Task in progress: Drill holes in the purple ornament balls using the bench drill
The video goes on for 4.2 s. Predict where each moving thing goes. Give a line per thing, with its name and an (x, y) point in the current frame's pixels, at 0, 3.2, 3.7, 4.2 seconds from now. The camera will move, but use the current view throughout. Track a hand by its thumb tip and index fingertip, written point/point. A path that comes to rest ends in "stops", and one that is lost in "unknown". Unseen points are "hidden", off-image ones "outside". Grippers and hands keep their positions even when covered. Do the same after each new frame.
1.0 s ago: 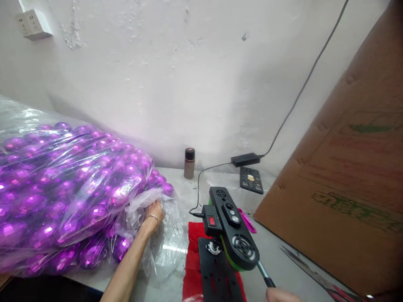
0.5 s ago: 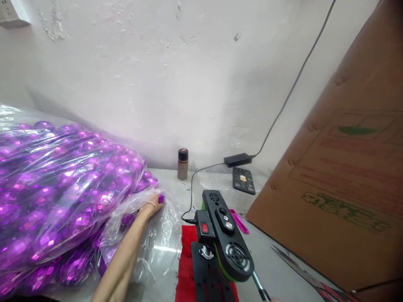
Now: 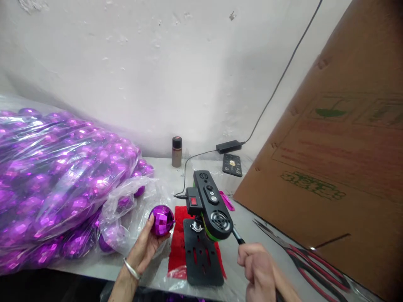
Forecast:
clear plastic bag of purple ornaments: (69, 189) (40, 183) (54, 178) (52, 183)
left hand: (155, 214)/(163, 214) (54, 206)/(28, 212) (97, 195)/(76, 194) (103, 218)/(78, 212)
right hand: (253, 248)/(246, 283) (119, 255)/(112, 228) (102, 272)/(89, 256) (118, 288)/(113, 252)

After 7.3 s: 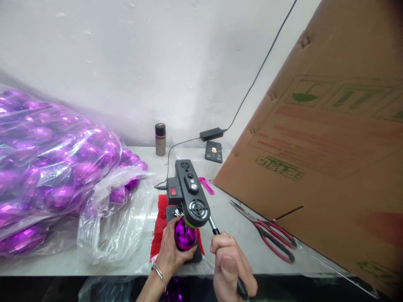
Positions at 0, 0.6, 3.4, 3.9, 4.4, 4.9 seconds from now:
purple faceted ornament ball: (132, 183) (132, 183) (132, 179) (138, 184) (164, 225) (181, 235)
bench drill lever with black grip: (229, 261) (228, 263) (224, 253) (226, 252) (230, 248) (230, 253)
left hand: (191, 245)/(179, 219) (192, 245)/(180, 218) (135, 184)/(131, 173) (141, 182)/(135, 175) (163, 221)/(161, 211) (184, 244)/(173, 218)
right hand: (221, 252)/(212, 268) (222, 252)/(213, 268) (220, 242)/(212, 263) (223, 238)/(214, 262) (227, 229)/(220, 261) (227, 234)/(218, 263)

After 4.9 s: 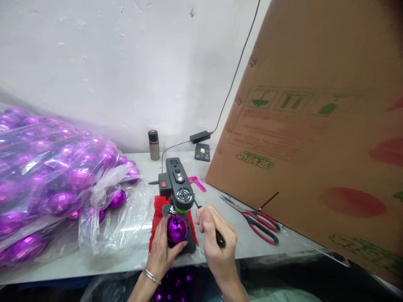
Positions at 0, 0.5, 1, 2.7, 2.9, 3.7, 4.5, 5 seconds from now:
purple faceted ornament ball: (117, 199) (117, 199) (117, 199) (117, 199) (117, 199) (117, 199) (133, 198) (170, 227)
bench drill lever with black grip: (211, 226) (211, 227) (211, 233) (213, 239) (208, 243) (210, 232) (212, 228) (212, 225)
left hand: (181, 239)/(170, 216) (186, 236)/(174, 213) (187, 238)/(175, 214) (187, 238)/(175, 215) (187, 237)/(176, 215) (161, 261)/(162, 246) (131, 190)/(133, 193) (174, 231)/(161, 220)
right hand: (206, 211)/(202, 236) (205, 214)/(199, 235) (206, 224)/(197, 242) (208, 231)/(203, 249) (207, 235)/(199, 251) (205, 219)/(203, 242) (206, 214)/(201, 236) (205, 212)/(198, 233)

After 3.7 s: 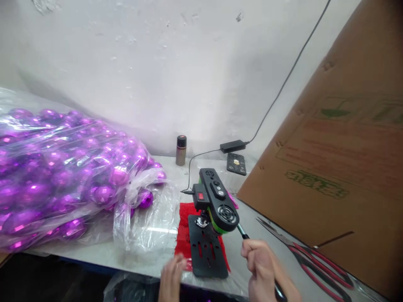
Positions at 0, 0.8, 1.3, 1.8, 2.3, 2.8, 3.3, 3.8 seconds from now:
purple faceted ornament ball: (145, 199) (161, 202) (197, 241) (206, 245) stops
bench drill lever with black grip: (261, 267) (266, 262) (268, 260) (267, 262) (264, 267) (262, 274) stops
left hand: (185, 276)/(186, 259) (158, 193)/(159, 196) (200, 246)/(184, 229) (208, 256)/(196, 228) (214, 262)/(201, 230) stops
right hand: (255, 248)/(249, 275) (256, 243)/(250, 269) (257, 240)/(247, 264) (257, 245)/(245, 264) (254, 252)/(245, 273) (256, 261)/(245, 283) (254, 262)/(243, 281) (256, 261)/(245, 281)

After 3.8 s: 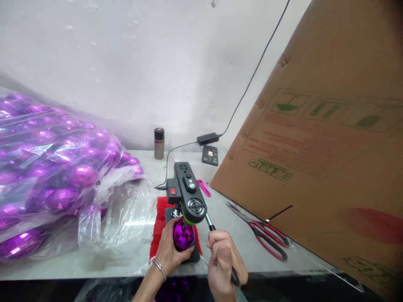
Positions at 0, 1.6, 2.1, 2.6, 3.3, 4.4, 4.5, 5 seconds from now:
purple faceted ornament ball: hidden hidden hidden (143, 211) (157, 231) (175, 231) stops
bench drill lever with black grip: (224, 253) hidden hidden hidden (226, 247) stops
left hand: (190, 246)/(179, 220) (165, 230)/(162, 220) unknown

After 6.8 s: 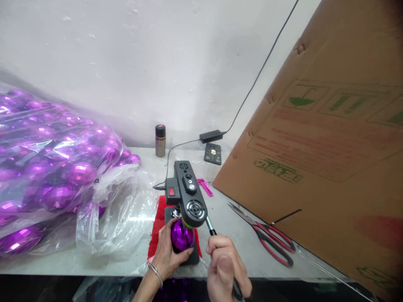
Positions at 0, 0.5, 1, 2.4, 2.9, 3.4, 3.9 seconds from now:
purple faceted ornament ball: hidden hidden hidden hidden (100, 208) (123, 214) (153, 225)
clear plastic bag of purple ornaments: (63, 174) (63, 174) (63, 174) outside (5, 182) stops
bench drill lever with black grip: (225, 263) (225, 264) (224, 264) hidden hidden (220, 249) (229, 256)
left hand: (188, 248)/(176, 220) (188, 247)/(176, 220) (187, 246)/(177, 219) (115, 218)/(121, 207) (97, 218)/(101, 199) (113, 214)/(125, 209) (146, 220)/(150, 213)

